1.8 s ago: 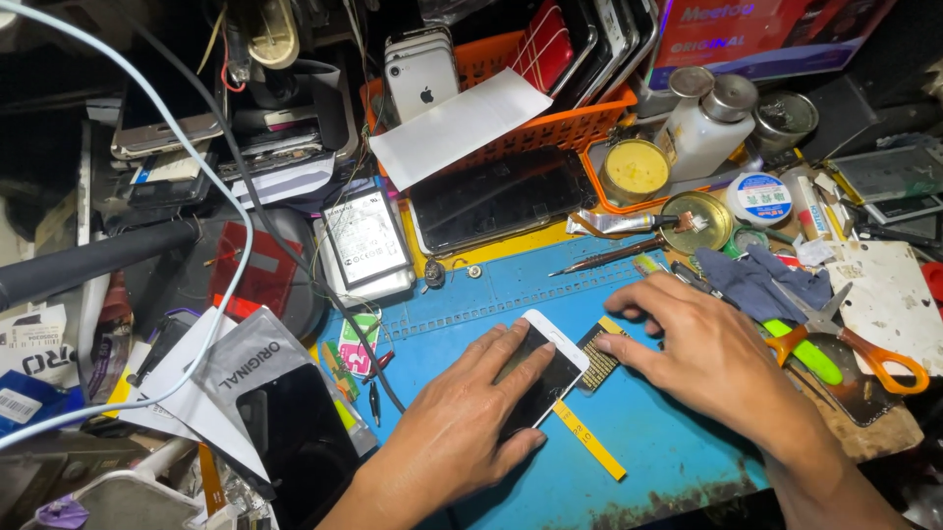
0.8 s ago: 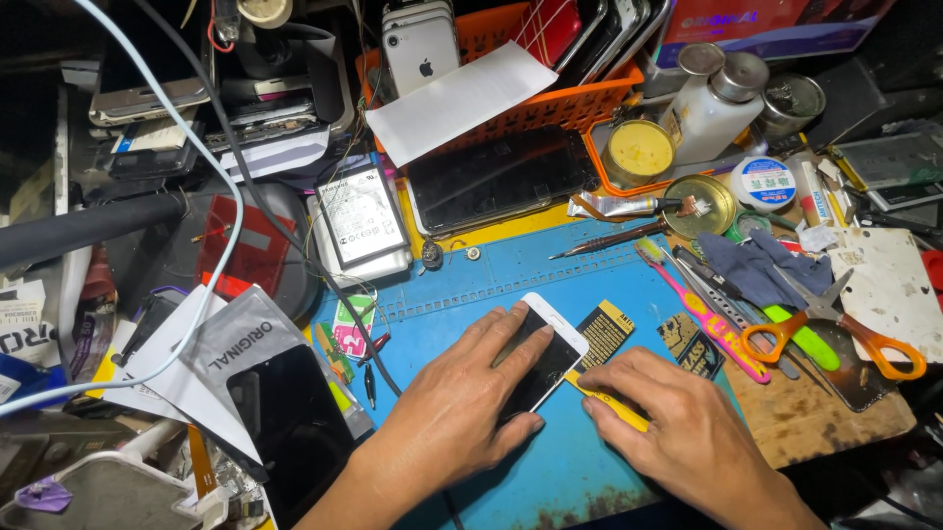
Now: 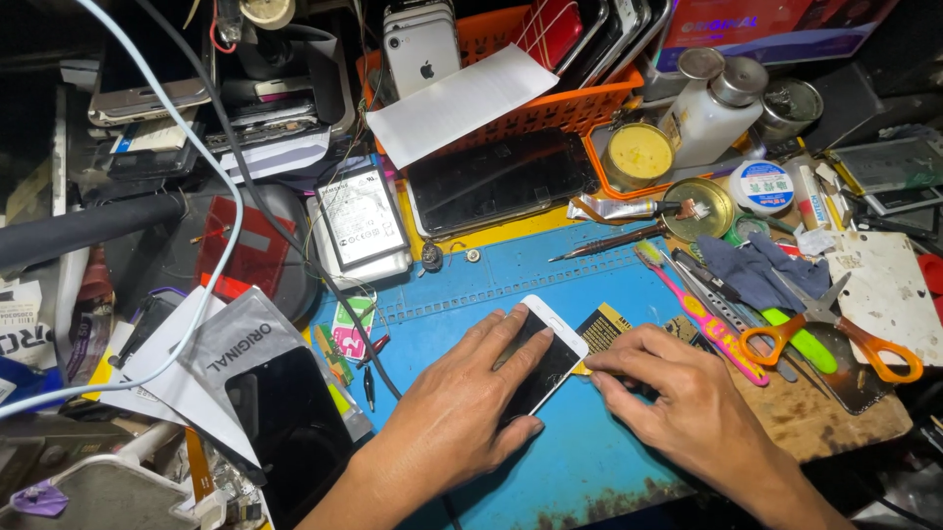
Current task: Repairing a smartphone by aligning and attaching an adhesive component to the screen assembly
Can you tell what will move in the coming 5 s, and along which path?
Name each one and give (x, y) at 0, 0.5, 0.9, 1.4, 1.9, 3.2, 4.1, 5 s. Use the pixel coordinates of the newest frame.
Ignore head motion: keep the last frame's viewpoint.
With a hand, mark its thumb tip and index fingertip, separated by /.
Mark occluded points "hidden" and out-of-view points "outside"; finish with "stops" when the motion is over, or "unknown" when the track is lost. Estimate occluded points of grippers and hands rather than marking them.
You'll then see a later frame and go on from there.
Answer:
white smartphone: (513, 370) (513, 368) (511, 368) (514, 369) (511, 367) (503, 366) (497, 364) (491, 351)
narrow yellow plastic strip: (619, 378) (621, 374) (618, 369) (625, 363) (621, 348) (603, 320) (599, 331) (605, 322)
left hand: (537, 431)/(547, 336) (535, 432)/(546, 335) (534, 430)/(546, 335) (535, 429)/(547, 336) (534, 432)/(546, 336) (519, 423)/(548, 335) (511, 402)/(553, 336) (522, 393)/(549, 328)
right hand: (598, 374)/(587, 362) (598, 367)/(591, 358) (601, 367)/(590, 358) (607, 365)/(595, 351) (605, 350)/(600, 346) (587, 333)/(578, 340) (588, 351)/(575, 339) (582, 336)/(575, 335)

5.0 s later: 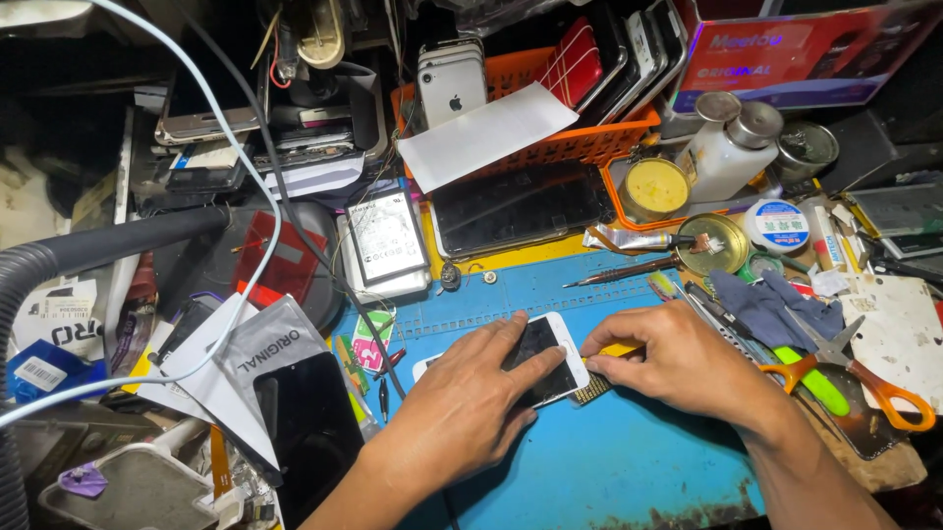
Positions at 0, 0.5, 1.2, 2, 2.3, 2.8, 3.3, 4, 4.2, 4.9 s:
narrow yellow plastic strip: (616, 349) (616, 344) (610, 340) (611, 338) (611, 338) (604, 345) (594, 352) (588, 350) stops
left hand: (532, 414)/(561, 352) (532, 414)/(567, 353) (531, 415)/(566, 349) (531, 415)/(567, 349) (530, 416)/(558, 346) (531, 419)/(537, 327) (532, 423)/(529, 349) stops

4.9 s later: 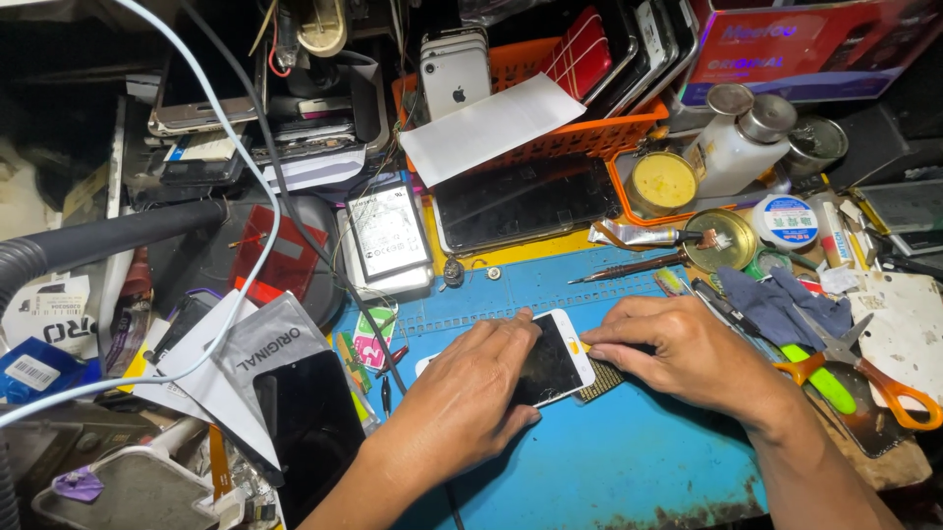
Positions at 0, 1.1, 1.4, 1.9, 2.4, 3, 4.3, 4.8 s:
narrow yellow plastic strip: (591, 346) (589, 342) (590, 341) (615, 333) (598, 336) (596, 339) (604, 333) (604, 334)
left hand: (535, 421)/(535, 344) (534, 421)/(537, 344) (535, 423)/(535, 343) (536, 421)/(546, 319) (532, 420)/(540, 326) (533, 422)/(539, 326) (535, 421)/(525, 315) (534, 420)/(527, 315)
right hand: (590, 357)/(583, 342) (587, 347)/(577, 336) (587, 345)/(577, 333) (591, 338)/(592, 343) (591, 333)/(594, 346) (585, 335)/(609, 346) stops

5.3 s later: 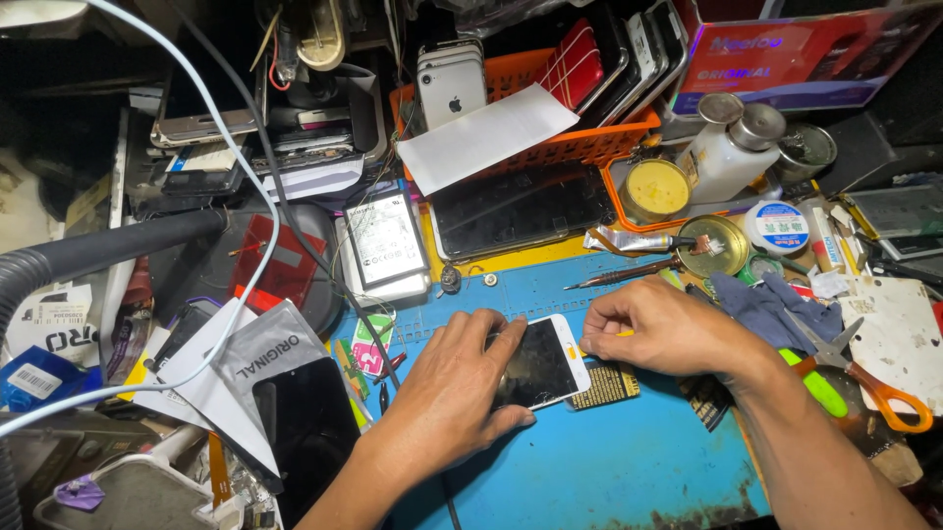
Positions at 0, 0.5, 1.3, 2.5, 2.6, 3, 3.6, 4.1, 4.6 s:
right hand: (591, 342)/(617, 354) (594, 348)/(609, 361) (594, 340)/(602, 356) (598, 347)/(602, 360) (596, 342)/(612, 356) (594, 345)/(603, 359) (596, 335)/(596, 352) (588, 336)/(606, 350) (603, 344)/(606, 361)

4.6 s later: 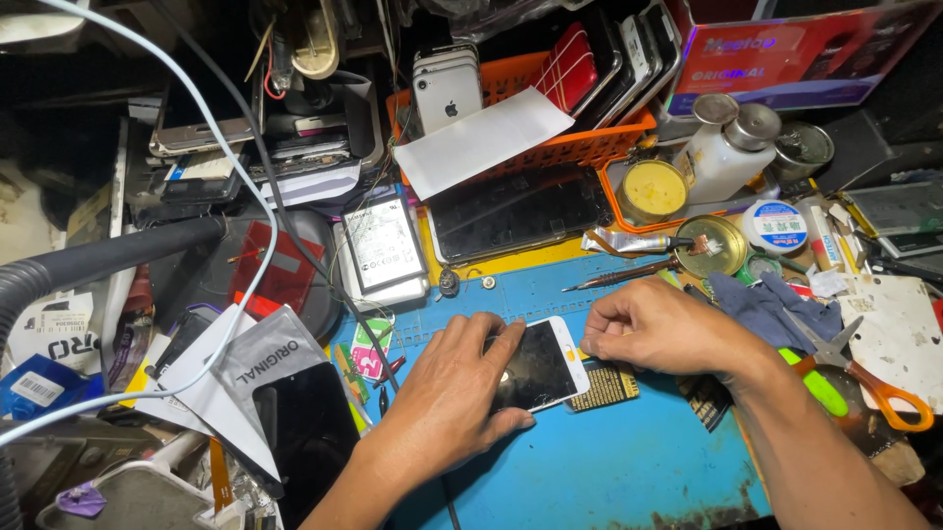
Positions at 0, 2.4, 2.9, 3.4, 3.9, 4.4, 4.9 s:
white smartphone: (507, 374) hidden hidden hidden (566, 367) (541, 368) (542, 370)
narrow yellow plastic strip: (595, 347) (636, 338) stops
wide yellow plastic card: hidden outside outside outside (719, 417) (677, 384) (674, 405)
right hand: (602, 346)/(604, 363) outside outside outside (753, 416)/(759, 355) (709, 378)/(692, 333) (692, 409)/(678, 390)

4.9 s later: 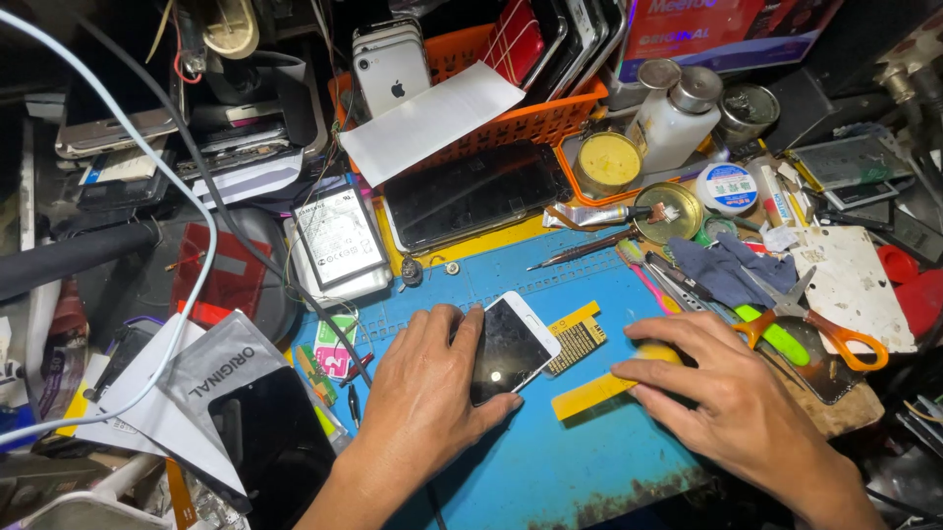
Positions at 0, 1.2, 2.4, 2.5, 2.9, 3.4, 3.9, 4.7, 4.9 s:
wide yellow plastic card: (613, 384) (650, 355) (633, 390) (632, 398) (600, 420) (596, 432) (601, 430) stops
right hand: (633, 386)/(618, 368) (650, 375)/(649, 339) (634, 412)/(630, 367) (632, 417)/(628, 375) (618, 426)/(595, 386) (586, 453)/(589, 424) (588, 452)/(596, 421) (586, 449)/(605, 440) (592, 451)/(596, 409)

